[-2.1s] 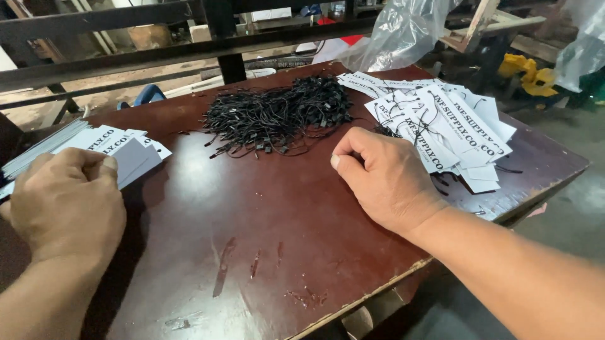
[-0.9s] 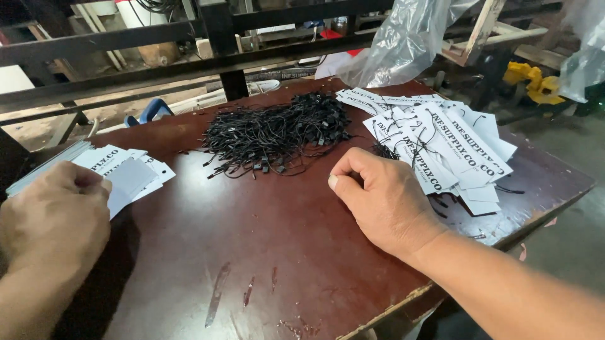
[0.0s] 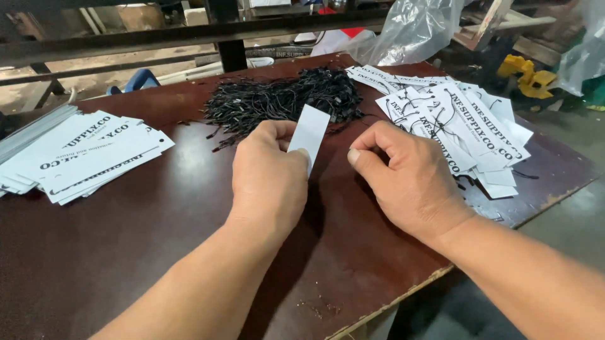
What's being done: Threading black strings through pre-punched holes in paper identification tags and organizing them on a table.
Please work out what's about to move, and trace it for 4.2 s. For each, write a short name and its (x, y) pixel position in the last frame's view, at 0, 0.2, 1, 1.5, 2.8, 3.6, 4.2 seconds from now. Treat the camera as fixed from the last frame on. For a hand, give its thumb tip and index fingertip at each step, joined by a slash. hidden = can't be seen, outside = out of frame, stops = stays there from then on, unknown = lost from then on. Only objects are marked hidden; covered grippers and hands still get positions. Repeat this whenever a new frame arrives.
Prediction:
white paper tag: (304, 144) (286, 138) (295, 135) (306, 136) (357, 130) (389, 153) (395, 108)
black tag string: hidden hidden hidden (342, 163) (337, 178) (331, 160) (328, 147)
left hand: (293, 156)/(301, 132) (286, 140)/(278, 135) (304, 143)/(305, 138) (319, 152)/(325, 169) (332, 171)/(343, 165) (337, 155)/(337, 167) (291, 141)/(290, 145)
right hand: (358, 153)/(358, 162) (353, 157)/(355, 165) (351, 161)/(352, 170) (353, 164)/(356, 170) (345, 163)/(339, 171) (356, 165)/(365, 179) (371, 143)/(373, 175)

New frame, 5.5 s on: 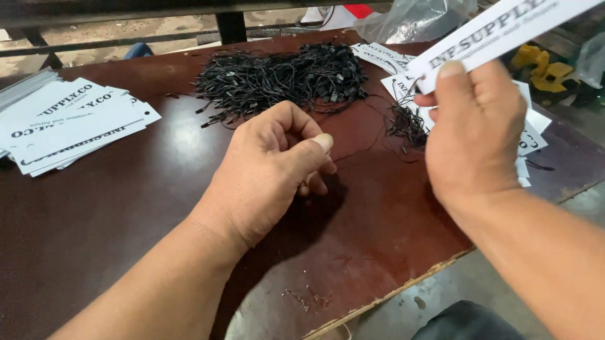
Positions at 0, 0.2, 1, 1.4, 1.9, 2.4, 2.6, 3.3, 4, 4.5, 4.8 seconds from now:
white paper tag: (496, 33) (475, 30) (407, 90) stops
black tag string: (410, 93) (424, 93) hidden hidden hidden hidden hidden hidden hidden hidden hidden
black tag string: hidden hidden hidden hidden hidden (305, 112) (307, 116) (310, 130) (332, 105) (326, 100) (304, 75)
left hand: (327, 143)/(319, 153) (325, 143)/(330, 148) (253, 116)/(271, 113) (255, 120)/(271, 118) (262, 126)/(276, 128) (265, 127)/(277, 129) (265, 126)/(277, 130) (264, 127)/(276, 129) (307, 112)/(307, 119) (272, 89)/(277, 98) (264, 87)/(272, 89)
right hand: (452, 63)/(437, 80) (467, 64)/(478, 47) (366, 124)/(359, 120) (294, 131)/(294, 130) (309, 117)/(316, 122) (328, 115)/(318, 115) (325, 114)/(318, 117) (332, 101)/(333, 109) (366, 98)/(359, 85) (367, 95)/(354, 85) (336, 45)/(324, 39)

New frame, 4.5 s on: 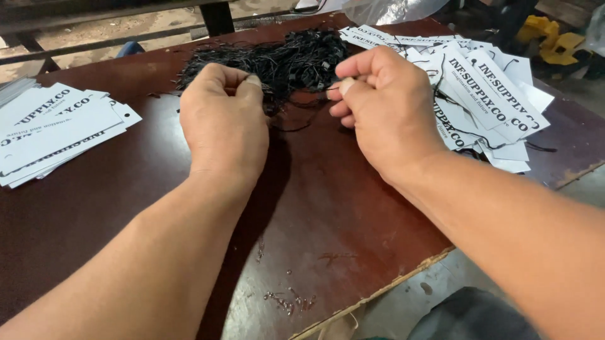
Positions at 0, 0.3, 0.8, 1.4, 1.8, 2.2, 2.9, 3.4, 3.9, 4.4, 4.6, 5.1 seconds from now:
black tag string: (307, 91) (282, 66) (303, 86) (334, 96) (354, 103) (357, 108) (330, 105) (321, 112) (324, 125) (326, 136) (324, 137) hidden
left hand: (250, 83)/(256, 92) (240, 82)/(249, 83) (292, 103)/(271, 40) (292, 97)/(292, 97) (279, 97)/(285, 100) (246, 78)/(257, 81) (292, 101)/(302, 96) (306, 112)/(317, 117) (316, 132)/(317, 119) (287, 121)/(296, 124) (283, 122)/(294, 113) (297, 123)/(301, 108)
right hand: (350, 83)/(336, 74) (313, 30)/(300, 25) (305, 71)/(307, 74) (315, 96)/(303, 75) (375, 71)/(362, 62) (386, 78)/(369, 70) (355, 92)/(350, 107) (338, 99)/(333, 109) (324, 111)/(321, 120) (340, 102)/(336, 117) (336, 102)/(333, 112) (310, 137)/(301, 126)

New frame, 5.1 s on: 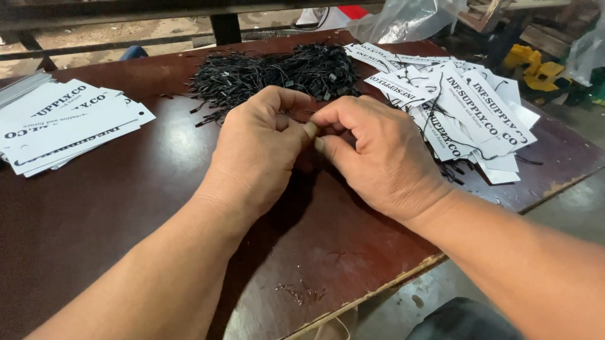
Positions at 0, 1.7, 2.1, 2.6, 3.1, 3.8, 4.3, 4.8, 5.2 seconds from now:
white paper tag: (71, 135) hidden (209, 76) (293, 119) (316, 158) (339, 165) (347, 169) (362, 134) (377, 110)
black tag string: hidden (328, 149) (331, 147) (335, 151) (337, 153) hidden hidden (313, 86) (361, 73)
right hand: (323, 141)/(315, 130) (335, 122)/(338, 131) (340, 121)/(343, 130) (352, 112)/(351, 122) (345, 115)/(347, 127) (331, 123)/(333, 130) (326, 135)/(329, 140) (367, 105)/(371, 87) (382, 99)/(380, 78)

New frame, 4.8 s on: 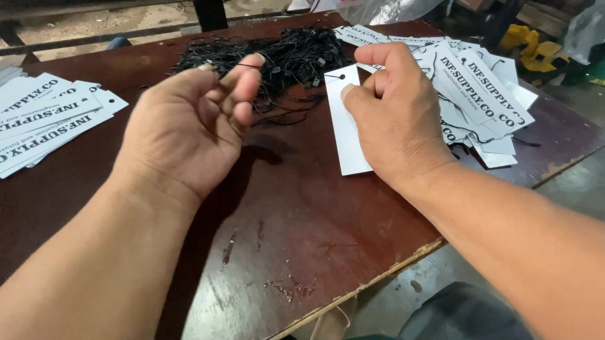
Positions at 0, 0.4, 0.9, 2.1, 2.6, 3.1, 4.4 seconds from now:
white paper tag: (351, 121) (365, 95) (362, 59) (422, 62) stops
black tag string: (298, 72) (349, 55) hidden (418, 66) stops
black tag string: hidden hidden hidden (305, 110) (314, 82) (312, 96) (297, 99)
left hand: (219, 75)/(244, 68) (192, 70)/(181, 71) (248, 97)/(255, 101) (259, 100)/(263, 110) (265, 103)/(269, 115) (266, 106)/(269, 117) (282, 112)/(288, 98)
right hand: (356, 90)/(359, 70) (370, 83)/(368, 60) (367, 88)/(391, 25) (334, 95)/(327, 102) (337, 75)/(347, 88) (334, 94)/(316, 90) (321, 106)/(320, 101)

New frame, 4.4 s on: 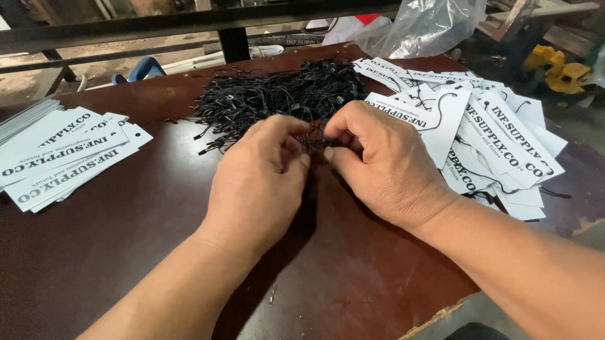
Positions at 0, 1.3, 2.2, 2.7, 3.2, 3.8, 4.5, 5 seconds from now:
white paper tag: (68, 160) (68, 160) (68, 160) (68, 160) (68, 160) (68, 160) (68, 160) (92, 155)
black tag string: (317, 143) (329, 101) (314, 152) (315, 144) (318, 155) (320, 153) (320, 174) (318, 173)
left hand: (301, 156)/(308, 141) (251, 116)/(257, 121) (316, 144)/(308, 143) (300, 148)/(311, 142) (317, 141)/(314, 164) (308, 141)/(306, 161) (91, 155)/(59, 138) (92, 152)/(73, 142)
right hand: (340, 151)/(339, 147) (397, 100)/(387, 108) (316, 161)/(317, 153) (332, 137)/(338, 153) (327, 153)/(322, 151) (327, 149)/(336, 159) (335, 148)/(343, 161) (333, 150)/(338, 162)

